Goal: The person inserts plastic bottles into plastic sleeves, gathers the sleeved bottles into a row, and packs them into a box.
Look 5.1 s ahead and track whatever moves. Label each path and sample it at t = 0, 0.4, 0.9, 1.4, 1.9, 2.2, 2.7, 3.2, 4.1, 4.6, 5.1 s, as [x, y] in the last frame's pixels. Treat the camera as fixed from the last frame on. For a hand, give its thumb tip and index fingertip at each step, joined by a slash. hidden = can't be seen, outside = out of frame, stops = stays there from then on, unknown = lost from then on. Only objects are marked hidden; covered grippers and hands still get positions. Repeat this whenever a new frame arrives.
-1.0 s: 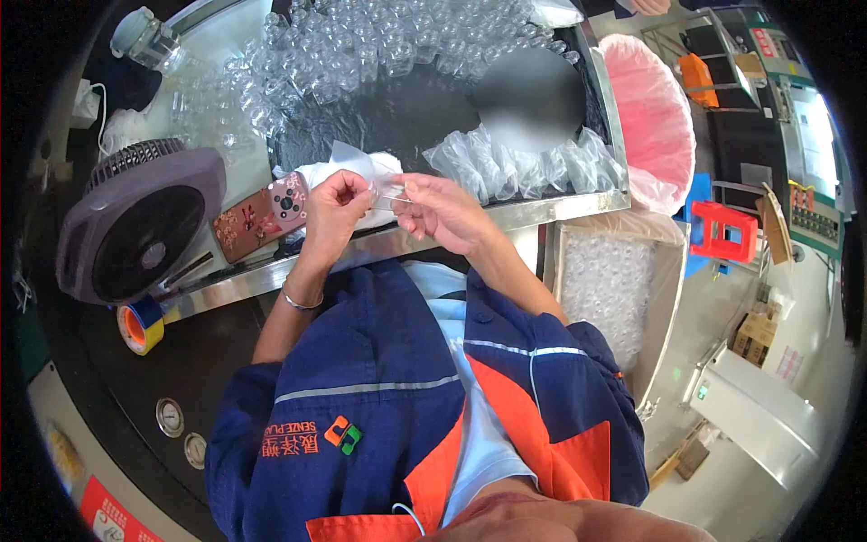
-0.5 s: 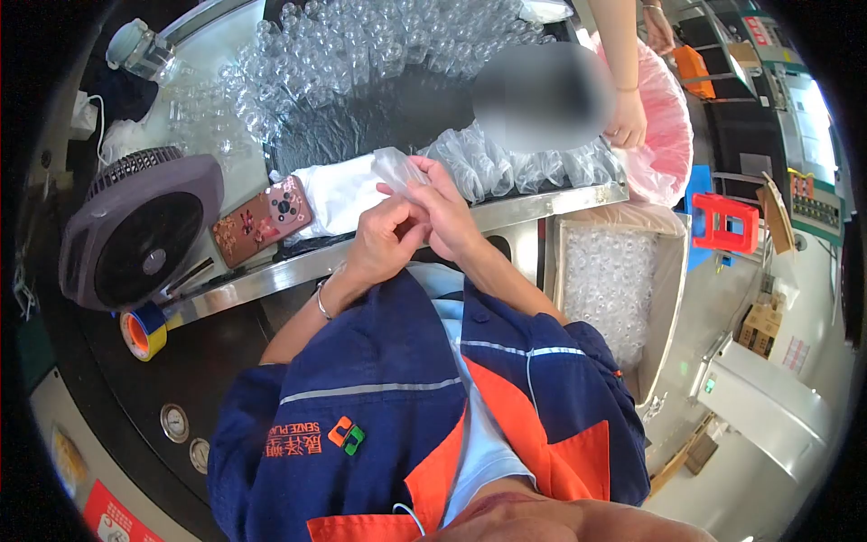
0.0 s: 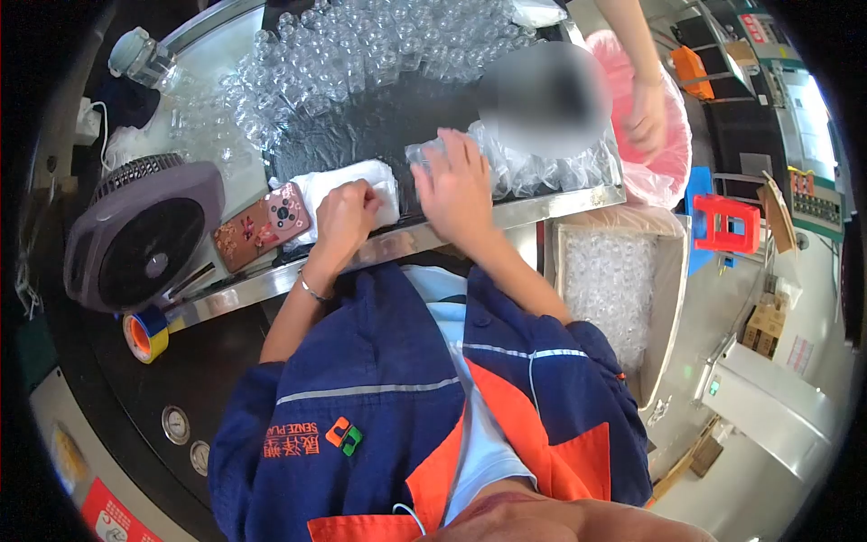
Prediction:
clear plastic bottle: hidden [463, 58] [419, 142] [404, 182] [403, 196] [380, 215] [444, 175] hidden hidden hidden hidden
translucent plastic sleeve: hidden hidden [362, 191] [360, 174] [387, 180] [377, 208] [442, 173] hidden hidden hidden hidden
row of sleeved bottles: [515, 168] [515, 168] [515, 168] [515, 168] [515, 168] [515, 168] [536, 174] [532, 176] [527, 177] [517, 171] [541, 194]
left hand: [374, 200]/[369, 196] [371, 203]/[363, 202] [368, 191]/[371, 190] [359, 187]/[359, 187] [416, 225]/[416, 222] [355, 169]/[375, 155] [428, 171]/[421, 140] [445, 181]/[443, 144] [445, 182]/[441, 143] [441, 185]/[436, 145] [435, 188]/[434, 148]
right hand: [419, 173]/[433, 142] [452, 82]/[458, 50] [427, 165]/[441, 125] [400, 200]/[400, 160] [389, 227]/[386, 185] [387, 232]/[379, 174] [462, 173]/[479, 149] [522, 167]/[529, 145] [536, 176]/[540, 160] [544, 167]/[548, 165] [571, 164]/[576, 162]

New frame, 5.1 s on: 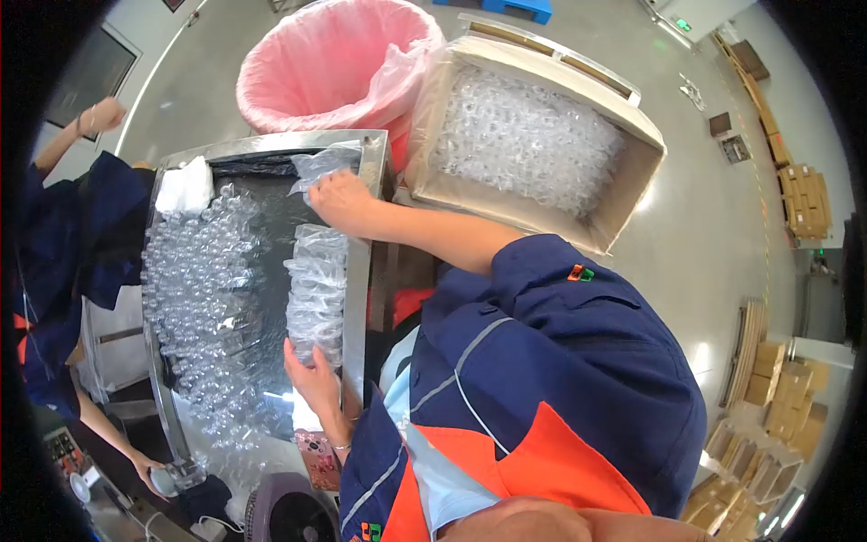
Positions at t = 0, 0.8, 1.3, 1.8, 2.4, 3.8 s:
row of sleeved bottles: [317, 291] [307, 284] [307, 301] [318, 301] [312, 292] [504, 116]
left hand: [315, 350]/[286, 340] [315, 356]/[290, 358] [334, 352]/[282, 347] [328, 354]/[275, 340] [317, 349]/[273, 333] [465, 92]/[467, 77]
right hand: [325, 204]/[325, 195] [318, 203]/[323, 192] [304, 244]/[295, 215] [339, 275]/[301, 234] [310, 269]/[296, 261] [540, 109]/[551, 94]

